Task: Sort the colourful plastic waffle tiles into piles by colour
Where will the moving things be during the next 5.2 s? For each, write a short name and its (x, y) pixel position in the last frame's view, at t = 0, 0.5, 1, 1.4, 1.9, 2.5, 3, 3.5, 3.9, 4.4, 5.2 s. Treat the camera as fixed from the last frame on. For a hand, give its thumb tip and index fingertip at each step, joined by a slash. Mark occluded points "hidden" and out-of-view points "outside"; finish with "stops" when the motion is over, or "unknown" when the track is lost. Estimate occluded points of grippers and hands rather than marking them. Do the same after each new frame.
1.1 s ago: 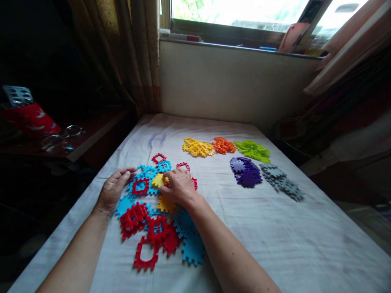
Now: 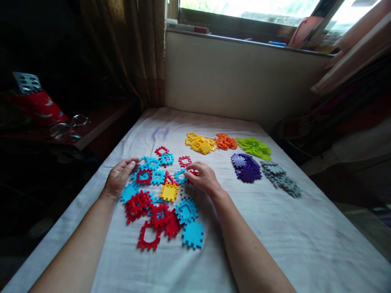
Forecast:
yellow square waffle tile: (169, 192) (168, 191) (206, 138) (203, 141) stops
blue solid waffle tile: (193, 234) (193, 234) (193, 234) (193, 234) (192, 213) (211, 205) (234, 203) (239, 205) (239, 205) (239, 205) hidden
blue open frame tile: (186, 211) (186, 211) (186, 211) (186, 211) (186, 211) (186, 211) (186, 211) (195, 199) (232, 192) (235, 197) hidden
blue open frame tile: hidden hidden hidden hidden hidden hidden hidden hidden (183, 217) (183, 217) (239, 194)
red arch frame tile: (149, 236) (149, 236) (149, 236) (149, 236) (149, 236) (149, 236) (149, 236) (173, 248) (171, 262) (160, 279) (160, 279)
bunch of red waffle tiles: (138, 206) (138, 206) (138, 206) (138, 206) (138, 210) (165, 197) (163, 202) (159, 200) (157, 199) (154, 197) (149, 195)
left hand: (136, 164)/(138, 161) (137, 164)/(138, 162) (136, 163)/(138, 161) (150, 171)/(150, 165) (139, 190)/(133, 178) (163, 201)/(162, 186) (162, 206)/(164, 198) (179, 233)/(187, 215) (175, 226)/(178, 219) (153, 208)/(152, 210) (151, 208)/(153, 200)
right hand: (186, 173)/(185, 171) (170, 189)/(167, 185) (206, 140)/(205, 138) (190, 195)/(189, 181) (183, 220)/(183, 200) (216, 200)/(205, 199) (230, 198)/(227, 191) (190, 198)/(193, 187) (224, 189)/(225, 184) (185, 207)/(185, 198) (253, 189)/(248, 185)

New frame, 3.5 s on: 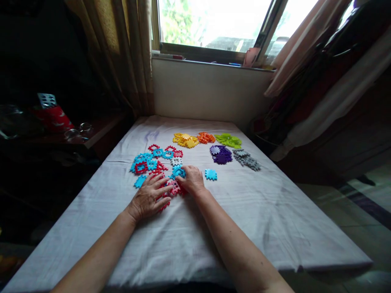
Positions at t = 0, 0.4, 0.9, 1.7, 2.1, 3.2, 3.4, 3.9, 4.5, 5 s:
blue open frame tile: (178, 172) (205, 167) (208, 170) hidden hidden hidden hidden hidden hidden hidden
blue open frame tile: hidden (168, 180) (168, 180) (214, 171) (213, 171) (213, 171) (213, 171) hidden hidden hidden
blue open frame tile: hidden hidden hidden hidden hidden (151, 180) (160, 178) (195, 164) (219, 174) (221, 173)
red arch frame tile: (164, 203) (161, 204) (153, 203) stops
bunch of red waffle tiles: (153, 177) (151, 176) (149, 175) (145, 176) (142, 178) (136, 181) (145, 180) (156, 186) (158, 186) (150, 177)
left hand: (168, 199)/(174, 187) (165, 192)/(168, 190) (148, 182)/(147, 186) (147, 184)/(148, 181) (141, 182)/(140, 182) (139, 185)/(137, 181) (149, 187)/(149, 176) (159, 191)/(159, 183) (153, 187)/(156, 180) (137, 181)/(130, 175)
right hand: (177, 177)/(179, 170) (202, 169)/(204, 166) (173, 182)/(172, 177) (223, 166)/(221, 166) (174, 175)/(172, 172) (156, 186)/(154, 183) (162, 184)/(160, 183) (194, 169)/(193, 168) (218, 172)/(218, 169) (221, 170)/(218, 167)

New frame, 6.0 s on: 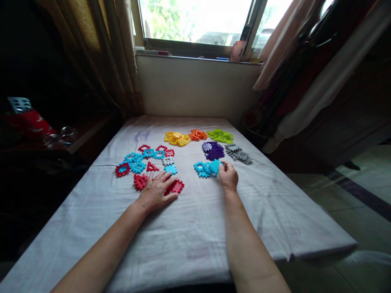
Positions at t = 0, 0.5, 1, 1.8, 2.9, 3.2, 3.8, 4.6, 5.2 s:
blue solid waffle tile: (170, 169) (170, 169) (184, 166) (214, 169) stops
grey window tile: (168, 161) (168, 161) (168, 161) (168, 161) (238, 159) hidden hidden hidden hidden
blue cut-out waffle tile: hidden hidden hidden hidden hidden hidden (136, 166) (167, 165) (198, 168)
left hand: (177, 195)/(178, 179) (162, 197)/(168, 187) (160, 198)/(165, 188) (161, 196)/(162, 187) (157, 192)/(162, 187) (141, 176)/(142, 168) (140, 166)/(141, 163) (176, 153)/(170, 154) (191, 159)/(193, 158)
right hand: (221, 164)/(220, 163) (186, 170)/(183, 167) (184, 172)/(185, 164) (164, 167)/(170, 161) (233, 160)/(234, 157) (228, 161)/(227, 158) stops

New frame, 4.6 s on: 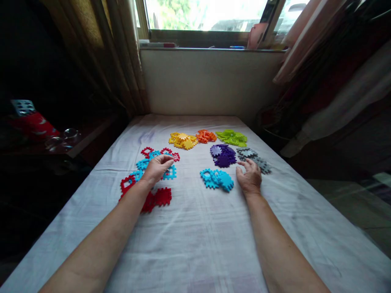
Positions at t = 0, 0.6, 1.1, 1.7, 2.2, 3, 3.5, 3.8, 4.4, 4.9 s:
blue cut-out waffle tile: (169, 172) (204, 175) (204, 175) hidden hidden hidden hidden hidden hidden hidden
blue cut-out waffle tile: (144, 178) (144, 178) (148, 181) (199, 176) (203, 175) (203, 175) hidden hidden hidden hidden
blue window tile: hidden (139, 176) (139, 176) (139, 176) (139, 176) (155, 164) (216, 173) (212, 174) stops
blue open frame tile: (165, 157) (165, 157) (165, 157) (165, 157) (165, 157) (165, 157) (165, 157) (165, 157) (165, 154) (199, 167)
left hand: (179, 161)/(173, 160) (197, 165)/(199, 164) (147, 190)/(148, 176) (201, 187)/(198, 170) (192, 184)/(193, 169) (161, 169)/(155, 158) (220, 180)/(217, 167) (197, 171)/(195, 164) (166, 157)/(163, 159) (196, 161)/(196, 164)

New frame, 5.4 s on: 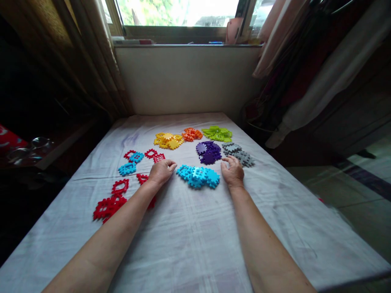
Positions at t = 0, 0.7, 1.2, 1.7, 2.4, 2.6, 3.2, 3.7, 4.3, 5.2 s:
blue window tile: (197, 172) (197, 172) (197, 172) (197, 172) (197, 172) (197, 172) (197, 172) (197, 172) (192, 174) (176, 160)
blue window tile: (137, 157) (140, 154) (183, 169) (185, 171) (185, 171) hidden hidden hidden hidden hidden
blue open frame tile: (127, 168) (127, 168) (127, 168) (127, 168) (161, 165) (182, 173) (184, 173) (184, 173) hidden hidden
blue window tile: hidden hidden hidden hidden (126, 170) (126, 170) (127, 169) (163, 165) hidden hidden
left hand: (175, 165)/(176, 166) (140, 154)/(139, 157) (182, 163)/(180, 167) (150, 165)/(151, 161) (162, 171)/(159, 161) (187, 177)/(183, 166) (132, 172)/(125, 166) (163, 170)/(160, 158) (188, 187)/(186, 167) (167, 168)/(170, 155)
right hand: (223, 163)/(221, 160) (223, 163)/(221, 160) (223, 163)/(221, 160) (223, 163)/(221, 160) (223, 163)/(221, 160) (223, 163)/(221, 160) (223, 163)/(221, 160) (224, 162)/(221, 159) (188, 191)/(192, 170) (172, 166)/(176, 152)

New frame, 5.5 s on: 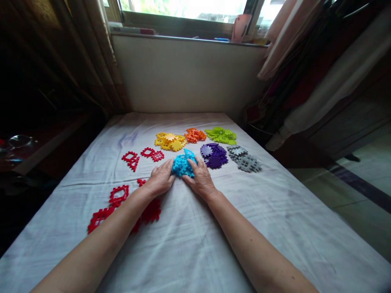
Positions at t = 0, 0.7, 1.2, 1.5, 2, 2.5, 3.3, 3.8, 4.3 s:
red solid waffle tile: (152, 211) (152, 211) (150, 212) (148, 215) (165, 201) (165, 202) (175, 207) (151, 245) (151, 245)
red open frame tile: (148, 152) (151, 158) (138, 175) hidden hidden hidden hidden hidden hidden
red window tile: (157, 156) (157, 160) (141, 184) stops
red round-hole tile: (129, 157) (129, 157) (125, 165) (132, 176) stops
bunch of red waffle tiles: (100, 220) (100, 220) (100, 220) (100, 220) (123, 211) (109, 217) stops
left hand: (173, 177)/(173, 161) (160, 164)/(158, 154) (132, 166)/(129, 158) (131, 179)/(134, 172) (132, 209)/(131, 190) (100, 203)/(104, 192) (93, 202)/(99, 193) (87, 201)/(94, 193) (89, 202)/(93, 194)
right hand: (183, 178)/(187, 161) (187, 173)/(186, 163) (153, 219)/(151, 205) (148, 223)/(149, 215) (170, 197)/(169, 191) (184, 211)/(178, 207) (179, 197)/(181, 188) (130, 210)/(129, 200) (128, 211)/(131, 197)

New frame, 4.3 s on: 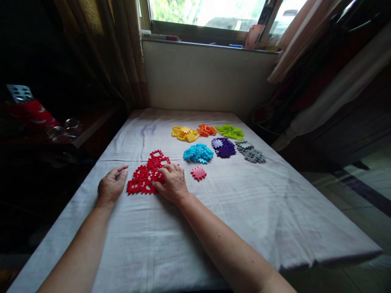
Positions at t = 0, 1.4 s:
left hand: (126, 171)/(126, 167) (138, 174)/(139, 170)
right hand: (154, 181)/(156, 172) (189, 173)/(190, 167)

